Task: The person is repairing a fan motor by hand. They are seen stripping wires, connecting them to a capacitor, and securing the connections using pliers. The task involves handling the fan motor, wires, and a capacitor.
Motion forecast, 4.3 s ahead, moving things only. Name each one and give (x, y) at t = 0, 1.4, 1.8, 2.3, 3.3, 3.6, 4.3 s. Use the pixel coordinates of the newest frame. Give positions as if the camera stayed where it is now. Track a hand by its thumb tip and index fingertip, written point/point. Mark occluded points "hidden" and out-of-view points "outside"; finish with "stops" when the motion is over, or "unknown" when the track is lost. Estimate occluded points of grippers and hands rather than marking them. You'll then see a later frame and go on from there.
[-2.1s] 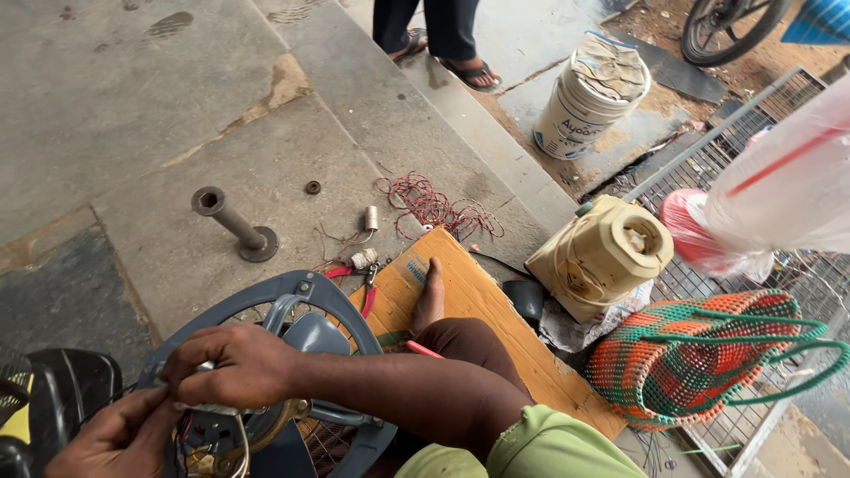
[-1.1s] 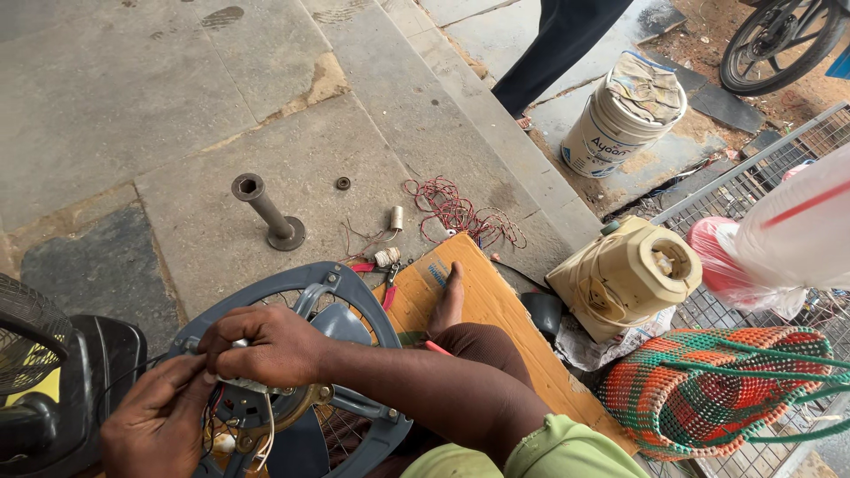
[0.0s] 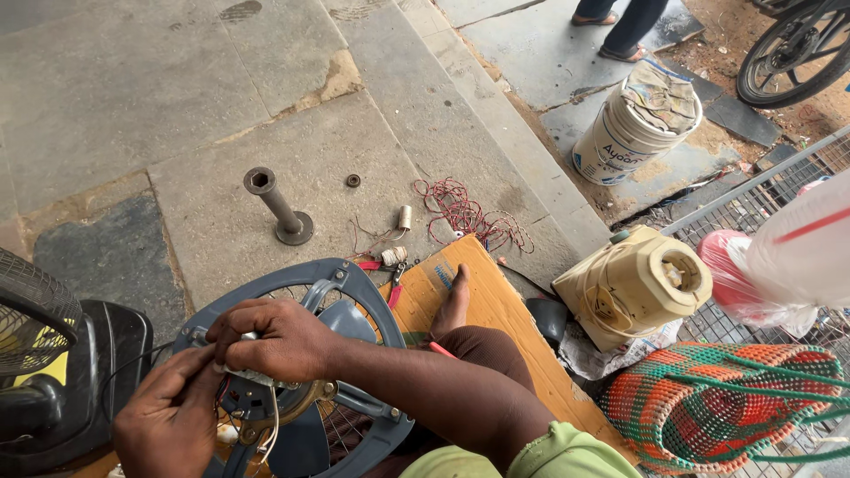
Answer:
left hand: (217, 370)/(209, 352) (213, 366)/(207, 355) (217, 363)/(211, 349) (220, 371)/(215, 338) (259, 386)/(164, 328) (281, 385)/(179, 330) (283, 374)/(219, 333)
right hand: (231, 362)/(221, 360) (226, 362)/(221, 361) (227, 361)/(218, 357) (235, 323)/(225, 321) (192, 382)/(197, 359) (202, 378)/(218, 361) (183, 374)/(200, 357)

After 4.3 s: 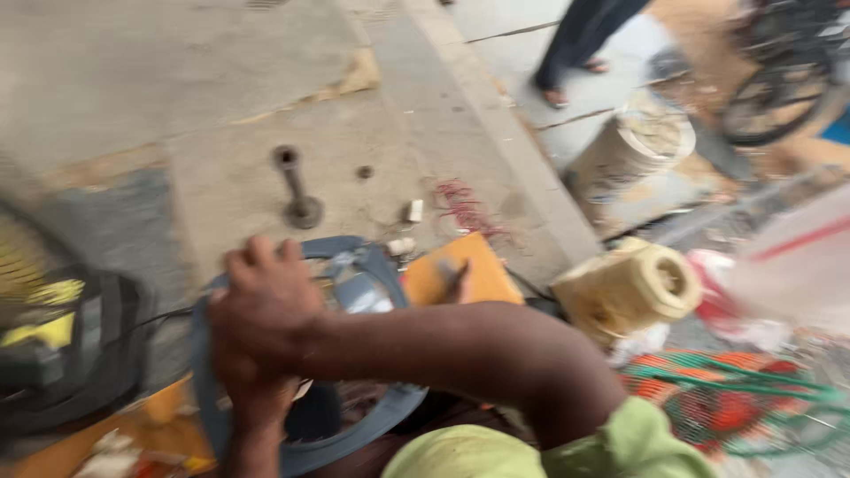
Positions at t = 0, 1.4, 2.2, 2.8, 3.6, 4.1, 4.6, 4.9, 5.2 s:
blue-grey exhaust fan with motor and capacitor: (305, 352) (303, 349) (304, 355) (275, 356) (275, 366) (271, 370) (265, 369) (264, 365) (258, 370)
large red-handled pliers: (460, 327) (460, 327) (460, 327) (474, 383) (459, 275) (163, 266) (145, 274) (161, 260) (106, 294)
left hand: (304, 332)/(244, 288) (262, 315)/(259, 291) (254, 312)/(251, 294) (242, 320)/(241, 298) (249, 318)/(248, 298) stops
right hand: (213, 319)/(227, 307) (263, 325)/(261, 270) (319, 288)/(313, 236) (472, 407)/(491, 338) (498, 246)/(474, 215) (181, 192)/(180, 120) (156, 200)/(156, 150) (200, 220)/(170, 180) (191, 237)/(142, 229)

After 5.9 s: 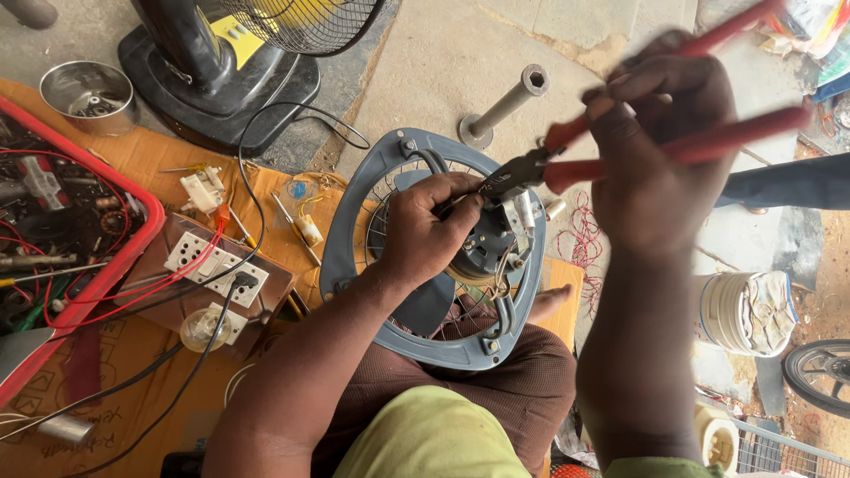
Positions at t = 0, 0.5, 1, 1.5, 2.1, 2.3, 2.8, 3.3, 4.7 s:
blue-grey exhaust fan with motor and capacitor: (441, 247) (440, 248) (441, 244) (487, 263) (477, 247) (469, 246) (458, 245) (493, 251) (489, 249)
large red-handled pliers: (618, 138) (656, 130) (670, 369) (520, 420) stops
left hand: (477, 200)/(483, 188) (472, 196)/(477, 184) (471, 193)/(480, 170) (487, 213)/(501, 199) (474, 200)/(495, 194) (491, 176)/(498, 167) (489, 186)/(501, 171) (489, 193)/(497, 179) (455, 185)/(464, 168)
right hand: (600, 95)/(630, 87) (759, 71)/(839, 0) (655, 333)/(628, 295) (526, 407)/(522, 381) (518, 192)/(508, 178) (528, 192)/(518, 174) (518, 190)/(510, 171) (514, 190)/(510, 170) (519, 196)/(515, 182)

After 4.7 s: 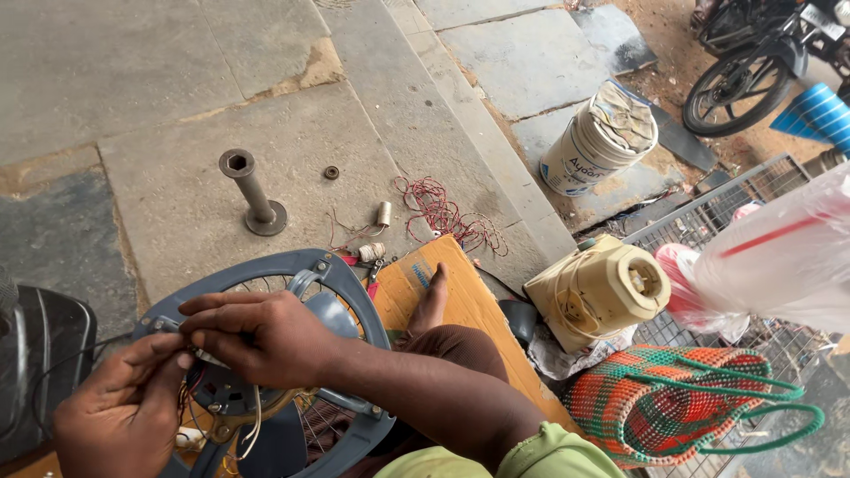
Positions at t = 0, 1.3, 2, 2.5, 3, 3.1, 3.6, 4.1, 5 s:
blue-grey exhaust fan with motor and capacitor: (252, 378) (253, 392) (256, 390) (260, 389) (259, 393) (258, 395) (265, 386) (269, 384) (277, 381)
large red-handled pliers: (450, 438) (450, 438) (450, 438) (450, 438) (450, 438) (450, 438) (450, 438) (452, 428) (477, 431)
left hand: (182, 356)/(176, 336) (195, 363)/(186, 340) (194, 361)/(191, 342) (196, 356)/(191, 340) (189, 359)/(186, 339) (189, 361)/(187, 341) (199, 350)/(194, 329) (194, 344)/(192, 331) (201, 343)/(200, 330)
right hand: (201, 342)/(190, 333) (203, 350)/(185, 337) (207, 346)/(192, 332) (208, 347)/(190, 335) (205, 349)/(188, 337) (207, 351)/(190, 338) (348, 294)/(338, 277) (415, 425)/(405, 385) (444, 418)/(427, 412)

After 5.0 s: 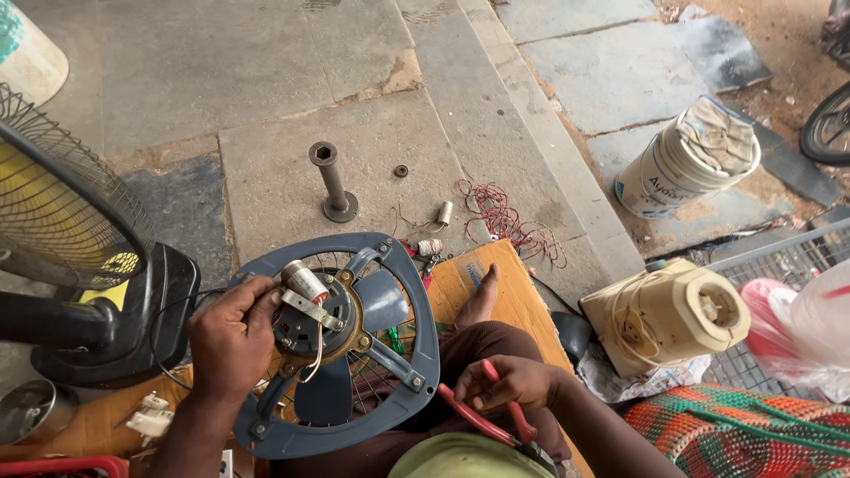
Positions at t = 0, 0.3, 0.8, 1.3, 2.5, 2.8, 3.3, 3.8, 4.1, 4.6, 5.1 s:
blue-grey exhaust fan with motor and capacitor: (329, 339) (321, 331) (279, 338) (264, 332) (265, 337) (258, 336) (261, 341) (263, 340) (257, 340) (256, 343) (265, 341)
large red-handled pliers: (507, 422) (523, 290) (203, 183) (71, 229) (17, 266) (20, 262) (40, 263) (24, 270) (79, 270) (62, 285) (169, 189)
left hand: (273, 294)/(273, 283) (272, 292)/(281, 278) (268, 298)/(268, 284) (266, 298)/(264, 285) (267, 303)/(263, 288) (260, 303)/(258, 287) (261, 304)/(258, 290) (263, 302)/(260, 289) (257, 302)/(254, 288) (258, 300)/(256, 287) (268, 294)/(256, 288)
right hand: (477, 407)/(461, 399) (574, 231)/(541, 226) (301, 78)/(266, 75) (216, 190)/(171, 189) (159, 212)/(120, 208) (155, 204)/(111, 178) (171, 201)/(109, 174) (156, 214)/(115, 178) (183, 201)/(162, 186) (167, 222)/(155, 194) (269, 168)/(226, 136)

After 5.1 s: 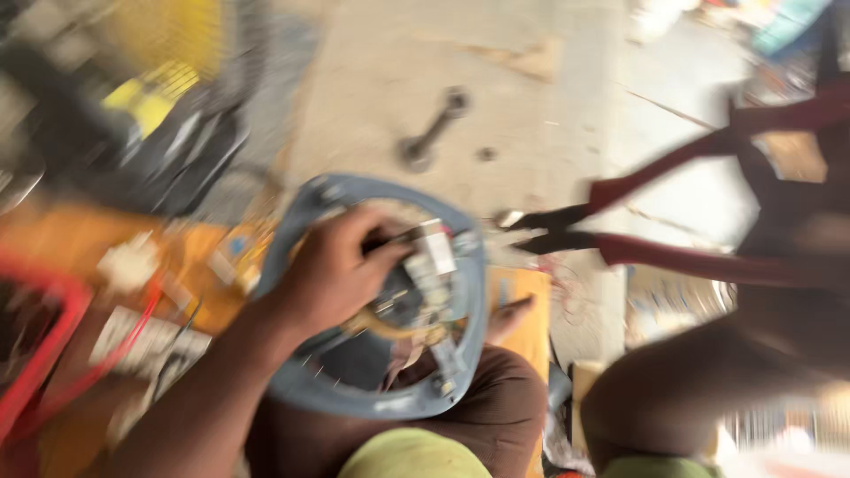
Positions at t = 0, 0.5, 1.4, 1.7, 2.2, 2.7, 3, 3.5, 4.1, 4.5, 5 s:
blue-grey exhaust fan with motor and capacitor: (375, 295) (394, 286) (417, 292) (410, 293) (418, 293) stops
large red-handled pliers: (657, 215) (598, 347) (574, 385) (580, 389) (580, 385) (575, 385) (575, 384) stops
left hand: (403, 249)/(391, 234) (363, 251)/(367, 232) (388, 246)/(395, 229) (383, 246)/(378, 233) (390, 246)/(394, 226) (395, 245)/(398, 227) (388, 239)/(393, 224) (387, 240)/(384, 230) (390, 236)/(389, 222) (390, 232)/(392, 217) (386, 231)/(396, 215)
right hand: (675, 215)/(704, 166) (587, 368)/(575, 358) (567, 392)/(563, 381) (567, 394)/(568, 391) (572, 393)/(574, 386) (568, 390)/(569, 384) (570, 388)/(571, 381) (568, 388)/(569, 384) (568, 388)/(572, 384) (570, 390)/(578, 390) (573, 384)/(578, 384)

